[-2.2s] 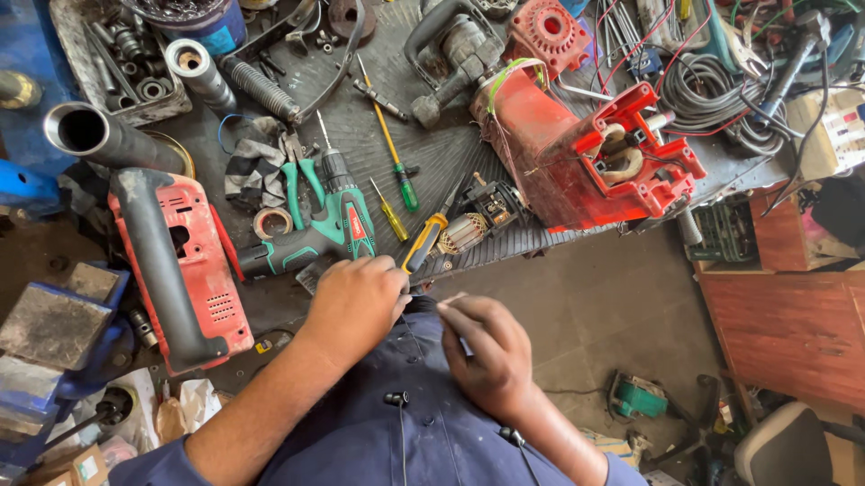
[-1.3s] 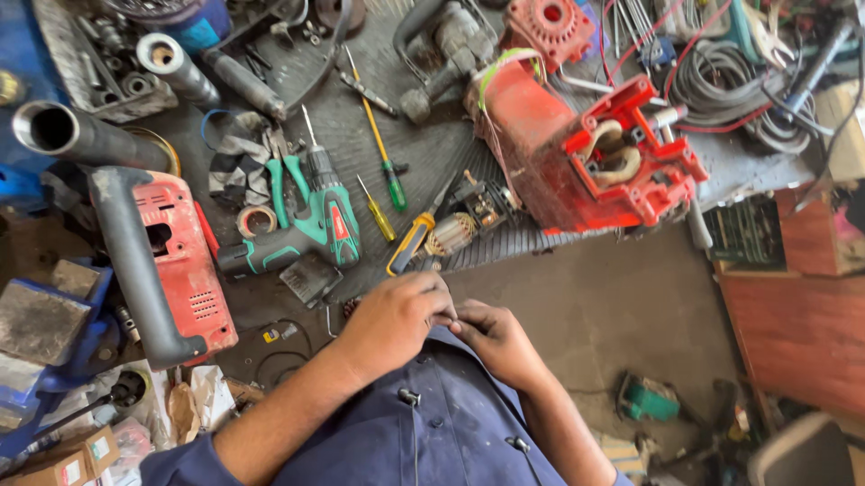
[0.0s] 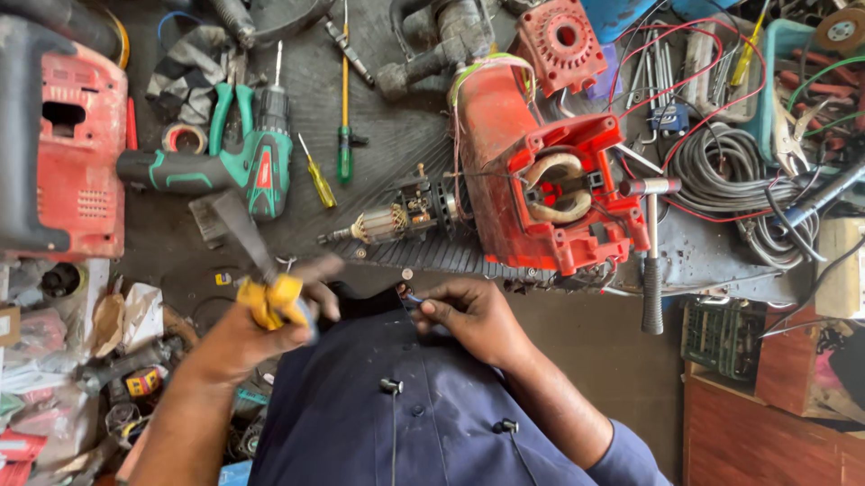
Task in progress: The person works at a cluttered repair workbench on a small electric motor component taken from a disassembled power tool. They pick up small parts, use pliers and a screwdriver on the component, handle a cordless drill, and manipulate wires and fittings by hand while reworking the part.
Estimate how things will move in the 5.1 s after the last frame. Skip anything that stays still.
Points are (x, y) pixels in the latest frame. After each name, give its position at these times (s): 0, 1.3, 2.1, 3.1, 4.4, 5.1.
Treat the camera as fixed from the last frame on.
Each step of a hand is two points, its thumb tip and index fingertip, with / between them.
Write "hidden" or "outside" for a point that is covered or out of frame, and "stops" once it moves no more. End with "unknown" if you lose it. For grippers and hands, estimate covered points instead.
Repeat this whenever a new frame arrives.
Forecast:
yellow-handled long-nose pliers: (272, 286) (382, 313) (383, 313) (192, 275) (320, 259) (240, 218)
small motor part with wire lead: (411, 300) (402, 323) (401, 320) (431, 370) (345, 246) (291, 257)
left hand: (315, 322)/(332, 267) (387, 326)/(377, 301) (363, 322)/(362, 286) (229, 252)/(234, 260) (324, 289)/(335, 244) (281, 237)/(286, 227)
right hand: (424, 303)/(417, 303) (409, 321)/(397, 314) (407, 321)/(402, 312) (436, 372)/(450, 373) (361, 261)/(356, 249) (312, 270)/(312, 257)

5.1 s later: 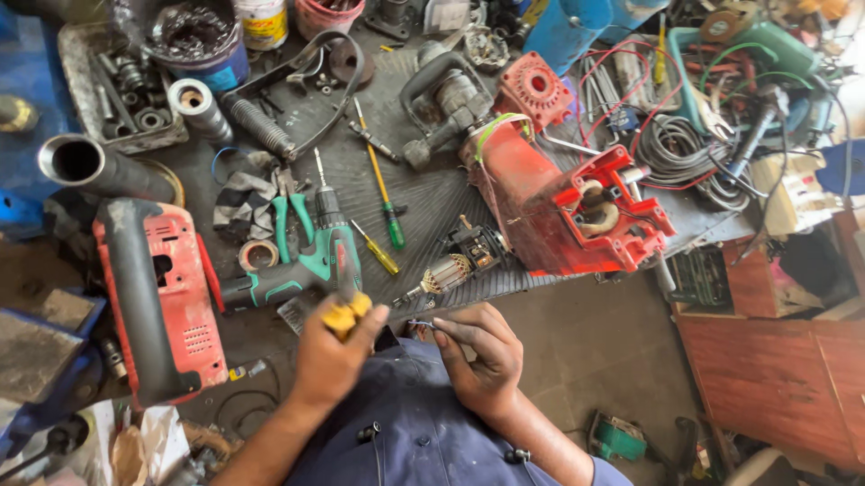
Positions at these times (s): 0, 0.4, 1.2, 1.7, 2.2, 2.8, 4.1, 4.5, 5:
yellow-handled long-nose pliers: (347, 308) (365, 311) (398, 325) (450, 332) (492, 341) (477, 334) (513, 347) (485, 329) (398, 361)
small motor part with wire lead: (419, 325) (421, 328) hidden hidden hidden (496, 336) hidden (485, 332) (521, 332)
left hand: (384, 312)/(372, 302) (382, 321)/(375, 279) (392, 333)/(382, 312) (433, 309)/(444, 288) (492, 334)/(485, 309) (490, 338)/(471, 337) (519, 355)/(503, 336) (487, 334)/(473, 314) (451, 348)/(439, 308)
right hand: (437, 331)/(438, 319) (437, 334)/(431, 333) (426, 341)/(434, 327) (470, 355)/(468, 337) (508, 353)/(505, 352) (504, 341)/(520, 347) (528, 337)/(535, 348) (501, 321)/(499, 329) (556, 309)/(545, 312)

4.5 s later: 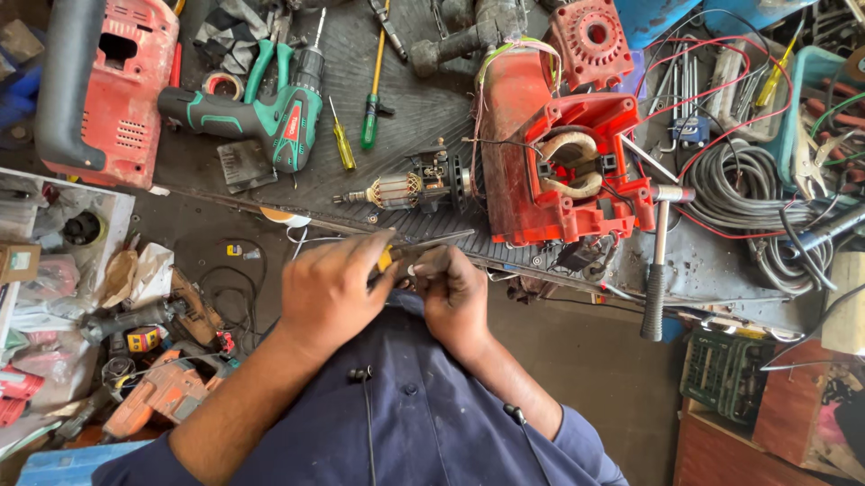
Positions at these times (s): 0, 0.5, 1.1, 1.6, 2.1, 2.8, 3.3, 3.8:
yellow-handled long-nose pliers: (395, 252) (241, 200) (335, 184) (300, 192) (324, 199) (328, 177) (307, 147) (337, 167)
small motor part with wire lead: (411, 271) (424, 268) (374, 194) (326, 187) hidden hidden hidden hidden
left hand: (395, 260)/(387, 229) (308, 218)/(328, 181) (331, 215)/(347, 119) (315, 209)/(324, 187) (330, 222)/(339, 195) (324, 181)/(330, 150) (321, 158)/(311, 136) (324, 183)/(326, 136)
right hand: (436, 271)/(424, 274) (474, 261)/(463, 261) (406, 191)/(399, 189) (337, 197)/(340, 195) (317, 200)/(310, 182) (359, 202)/(356, 209) (373, 193)/(390, 182) (349, 170)/(355, 156)

